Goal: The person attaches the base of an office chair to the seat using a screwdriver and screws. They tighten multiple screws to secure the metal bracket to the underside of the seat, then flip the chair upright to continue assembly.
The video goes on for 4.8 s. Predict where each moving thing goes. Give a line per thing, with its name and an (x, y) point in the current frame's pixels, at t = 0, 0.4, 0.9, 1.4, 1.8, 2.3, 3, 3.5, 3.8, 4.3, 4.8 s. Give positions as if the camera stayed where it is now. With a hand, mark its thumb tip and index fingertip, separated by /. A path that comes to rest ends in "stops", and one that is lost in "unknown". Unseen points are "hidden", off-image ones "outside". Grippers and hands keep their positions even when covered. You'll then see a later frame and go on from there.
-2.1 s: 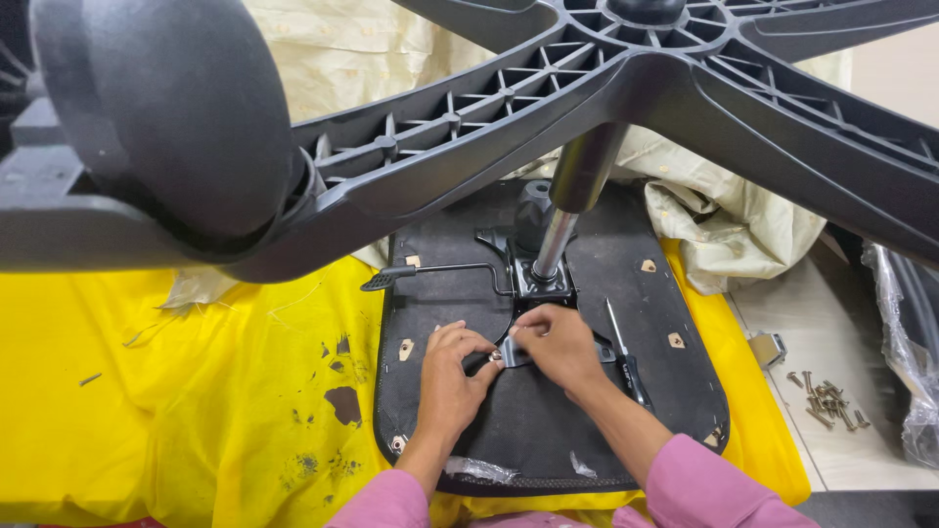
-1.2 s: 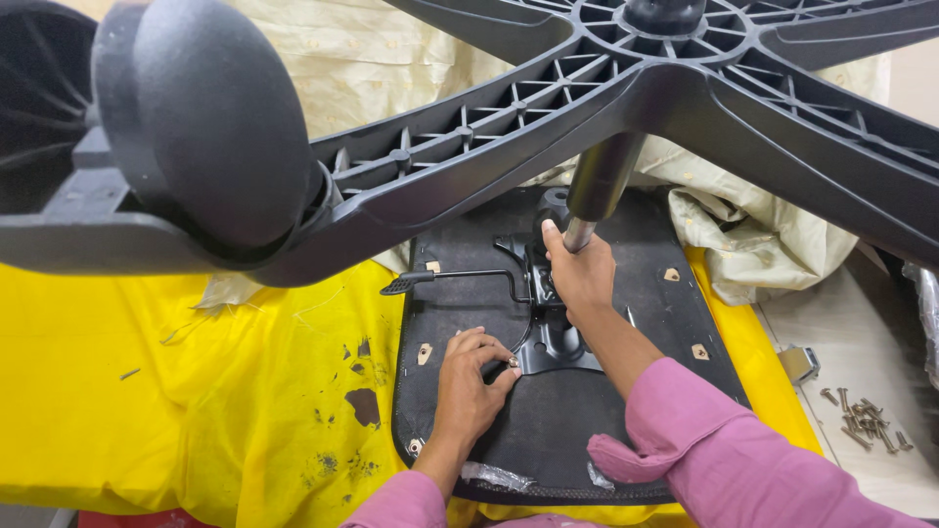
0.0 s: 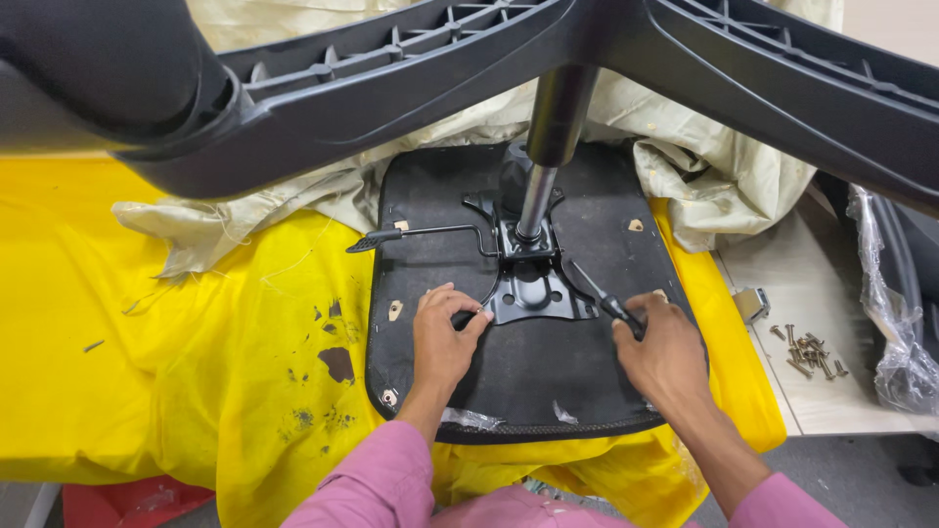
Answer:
black-handled screwdriver: (613, 307) (569, 274) (500, 256) (498, 259) (490, 261) (486, 251) (514, 232) (525, 262) (492, 248) (498, 252) (500, 251)
left hand: (485, 316)/(477, 312) (487, 322)/(486, 308) (494, 323)/(483, 313) (494, 326)/(487, 312) (502, 290)/(487, 273) (516, 261)/(508, 254) (546, 275)/(552, 261) (492, 330)/(486, 283) (501, 311)/(486, 295) (511, 289)/(490, 284) (532, 270)/(527, 264)
right hand: (612, 322)/(630, 302) (565, 253)/(618, 192) (496, 245)/(521, 193) (491, 252)/(507, 199) (473, 244)/(481, 188) (485, 226)/(475, 186) (507, 244)/(504, 206) (546, 160)/(539, 220) (482, 181)/(489, 210) (464, 230)/(514, 205) (480, 234)/(527, 211)

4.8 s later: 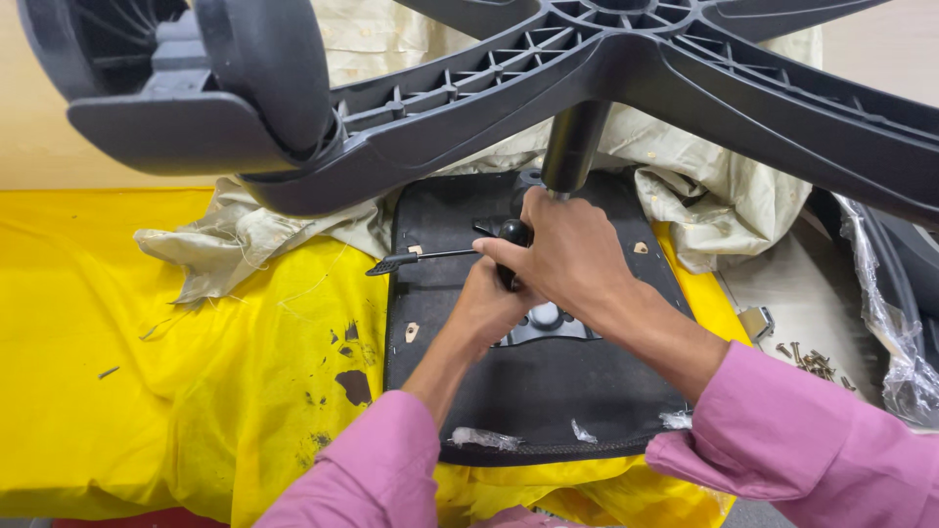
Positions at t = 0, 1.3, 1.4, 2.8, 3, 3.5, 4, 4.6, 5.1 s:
black-handled screwdriver: (509, 270) (502, 267) (498, 266) (501, 282) (501, 299) (508, 292) (513, 280) (509, 277) (499, 261)
left hand: (538, 288)/(533, 283) (541, 261)/(524, 284) (542, 260)/(523, 287) (501, 350)/(489, 322) (500, 347)/(489, 320) (501, 344)/(486, 325) (502, 338)/(490, 324) (546, 277)/(540, 279) (552, 282)/(537, 276)
right hand: (489, 254)/(534, 232) (500, 259)/(520, 222) (513, 248)/(519, 209) (498, 292)/(510, 256) (508, 317)/(516, 278) (514, 307)/(520, 271) (517, 297)/(515, 264) (507, 298)/(501, 264) (499, 267)/(482, 252)

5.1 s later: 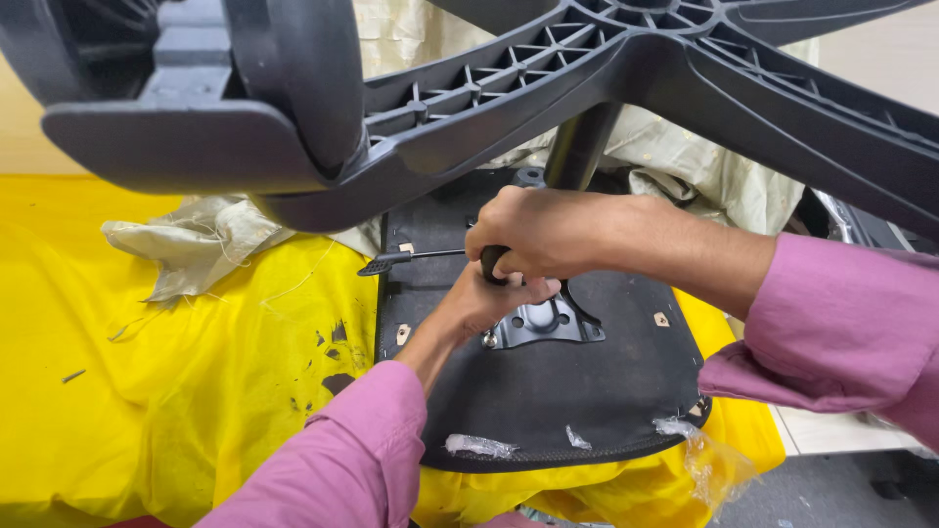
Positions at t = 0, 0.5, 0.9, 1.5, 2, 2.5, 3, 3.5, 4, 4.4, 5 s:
black-handled screwdriver: (494, 270) (504, 262) (491, 280) (506, 281) (484, 287) (497, 290) (482, 282) (491, 300) (495, 302) (493, 301) (503, 292)
left hand: (548, 290)/(532, 283) (563, 293)/(543, 288) (540, 280)/(532, 276) (495, 339)/(485, 328) stops
right hand: (497, 277)/(479, 262) (506, 281)/(496, 251) (470, 281)/(497, 253) (501, 304)/(497, 252) (485, 299)/(486, 250) (519, 299)/(525, 269) (467, 307)/(488, 258) (471, 293)/(515, 264) (486, 306)/(520, 266) (483, 300)/(527, 271) (472, 271)/(522, 253)

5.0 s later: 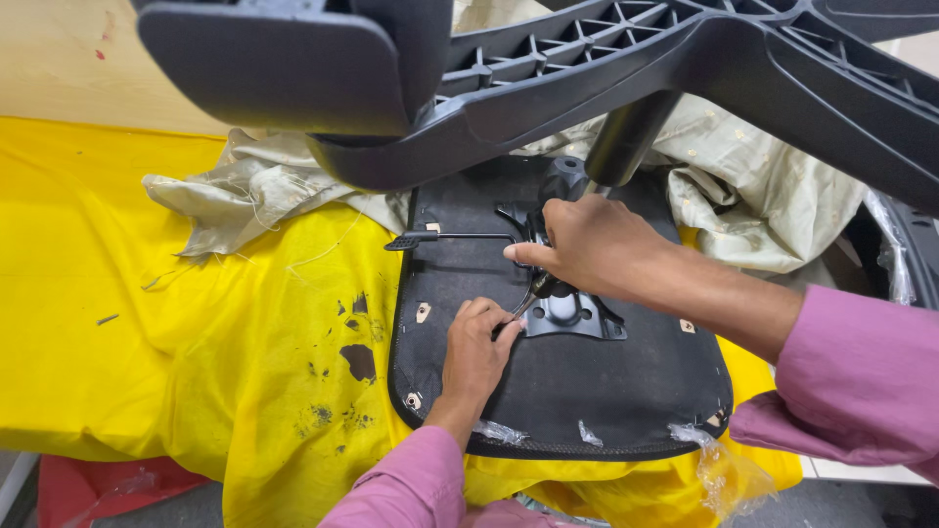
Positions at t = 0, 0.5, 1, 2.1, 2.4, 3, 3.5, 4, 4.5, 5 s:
right hand: (513, 256)/(564, 243) (665, 164)/(647, 168) (661, 179)/(640, 182) (544, 310)/(547, 266) (527, 286)/(564, 252) (520, 285)/(555, 285) (518, 271)/(534, 253) (556, 289)/(569, 272) (540, 292)/(534, 260) (545, 305)/(541, 271)

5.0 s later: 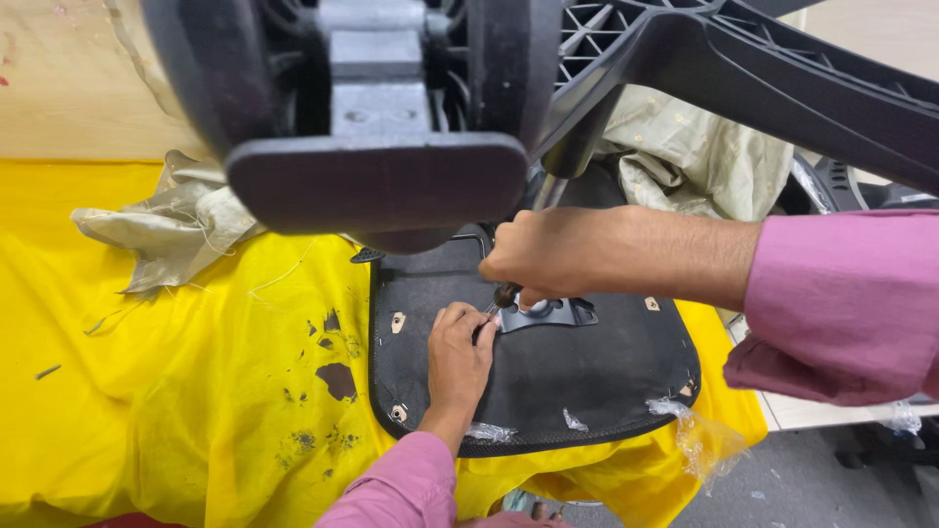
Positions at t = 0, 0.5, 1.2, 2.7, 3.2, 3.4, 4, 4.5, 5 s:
black-handled screwdriver: (506, 292) (499, 301) (513, 296) (507, 306) (495, 311) (510, 298) (522, 294) (516, 290) (510, 285)
metal screw: (491, 315) (492, 317) (494, 320) (496, 322) (492, 320) (496, 319) (491, 326) (486, 331) (477, 340)
left hand: (496, 322)/(488, 321) (495, 322)/(487, 322) (498, 325)/(491, 322) (496, 327)/(490, 325) (496, 323)/(489, 319) (504, 328)/(496, 315) (545, 309)/(536, 299) (520, 313)/(516, 286) (521, 311)/(516, 265)
right hand: (519, 307)/(513, 274) (518, 312)/(512, 285) (502, 288)/(528, 272) (518, 317)/(523, 284) (526, 311)/(525, 292) (509, 298)/(522, 282) (556, 303)/(561, 300) (545, 296)/(551, 283) (526, 293)/(511, 274)

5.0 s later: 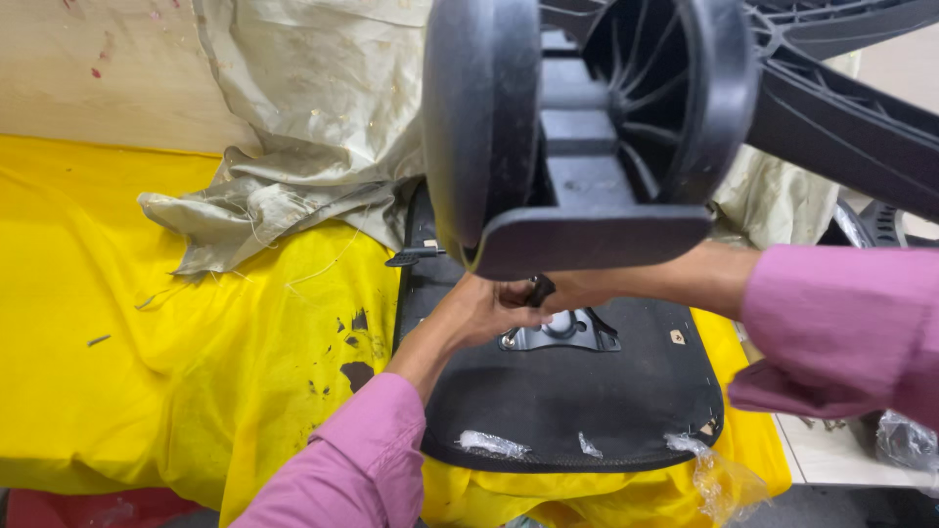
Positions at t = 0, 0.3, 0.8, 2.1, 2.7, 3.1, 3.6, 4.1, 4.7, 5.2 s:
black-handled screwdriver: (540, 289) (509, 277) (522, 286) (523, 298) (520, 303) (533, 299) (549, 280) (537, 279) (524, 279) (543, 269)
metal screw: (506, 342) (509, 335) (510, 333) (510, 324) (506, 327) (510, 335) hidden hidden (529, 335) (528, 338)
left hand: (550, 315)/(546, 270) (533, 319)/(536, 295) (511, 332)/(499, 290) (513, 331)/(512, 319) (512, 337)/(506, 327) (529, 349)/(514, 315) (579, 287)/(566, 284) (574, 295)/(564, 264) (562, 285)/(554, 272) (565, 294)/(564, 284)
right hand: (557, 297)/(542, 278) (520, 276)/(534, 263) (490, 255)/(499, 224) (531, 302)/(535, 267) (531, 307)/(547, 276) (535, 292)/(539, 266) (494, 258)/(497, 238) (534, 218)/(527, 228) (489, 227)/(507, 231) (535, 204)/(530, 224)

